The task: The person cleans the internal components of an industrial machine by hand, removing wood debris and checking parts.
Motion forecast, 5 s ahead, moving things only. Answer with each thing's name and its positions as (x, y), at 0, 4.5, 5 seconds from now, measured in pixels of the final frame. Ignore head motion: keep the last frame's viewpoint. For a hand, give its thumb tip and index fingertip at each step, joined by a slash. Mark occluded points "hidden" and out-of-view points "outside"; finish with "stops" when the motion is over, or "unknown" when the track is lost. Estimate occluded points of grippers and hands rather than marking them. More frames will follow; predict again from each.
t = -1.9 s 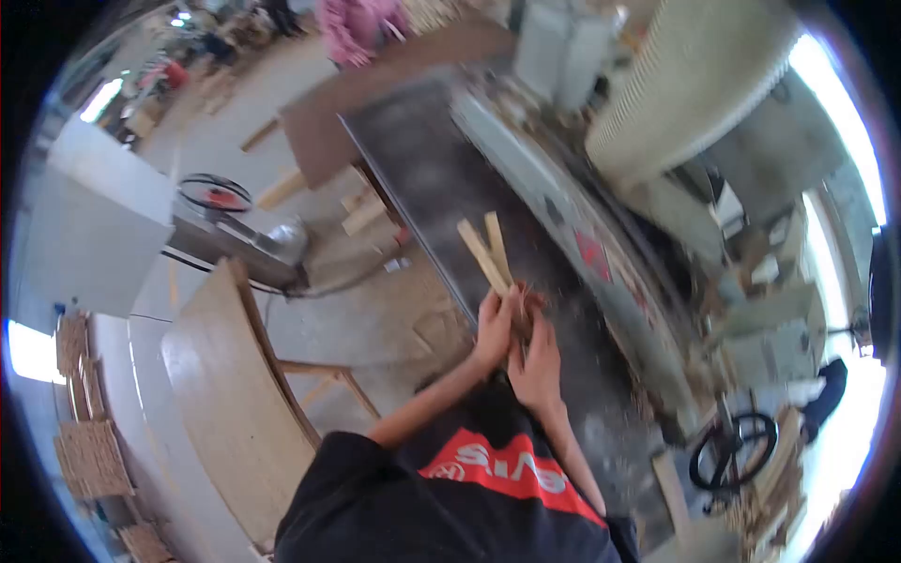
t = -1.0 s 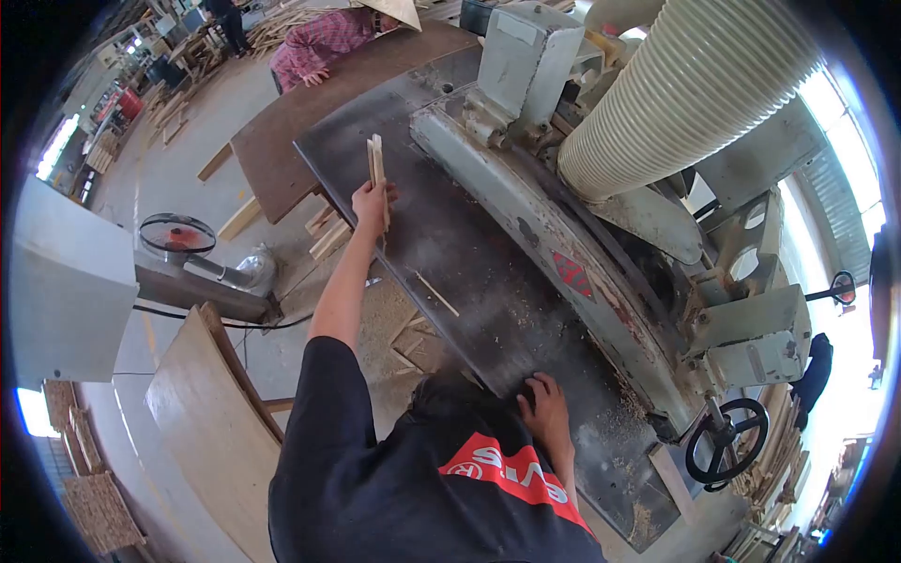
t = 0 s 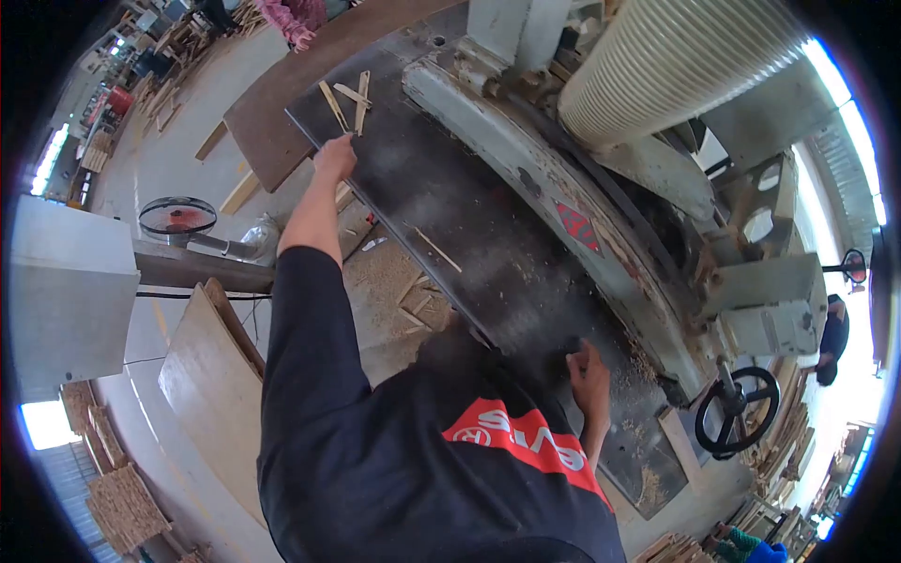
grey metal machine cover plate: (662, 173) hidden (670, 222)

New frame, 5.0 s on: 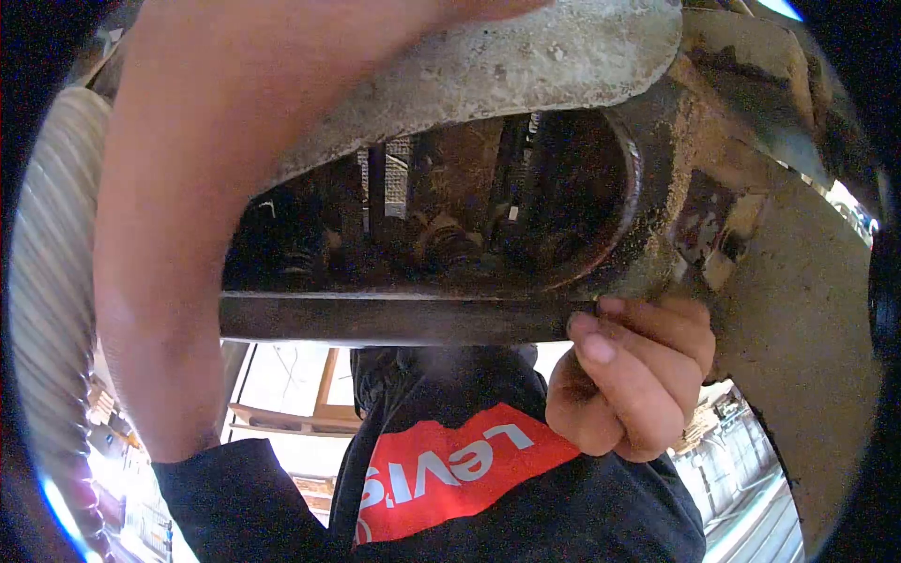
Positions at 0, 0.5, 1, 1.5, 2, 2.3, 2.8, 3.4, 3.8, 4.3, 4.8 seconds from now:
grey metal machine cover plate: (486, 73) (501, 85) (284, 69) (189, 230) (238, 178) (279, 88) (336, 83) (266, 107) (263, 103) (300, 70) (291, 68)
left hand: outside outside (617, 47)/outside (601, 211)/(630, 119) unknown
right hand: (557, 371)/(576, 347) (604, 302)/(619, 265) (583, 342)/(581, 345) (588, 404)/(585, 407) (383, 247)/(418, 2) (320, 154)/outside (350, 116)/outside (315, 121)/outside (324, 110)/outside (341, 48)/outside (301, 72)/outside

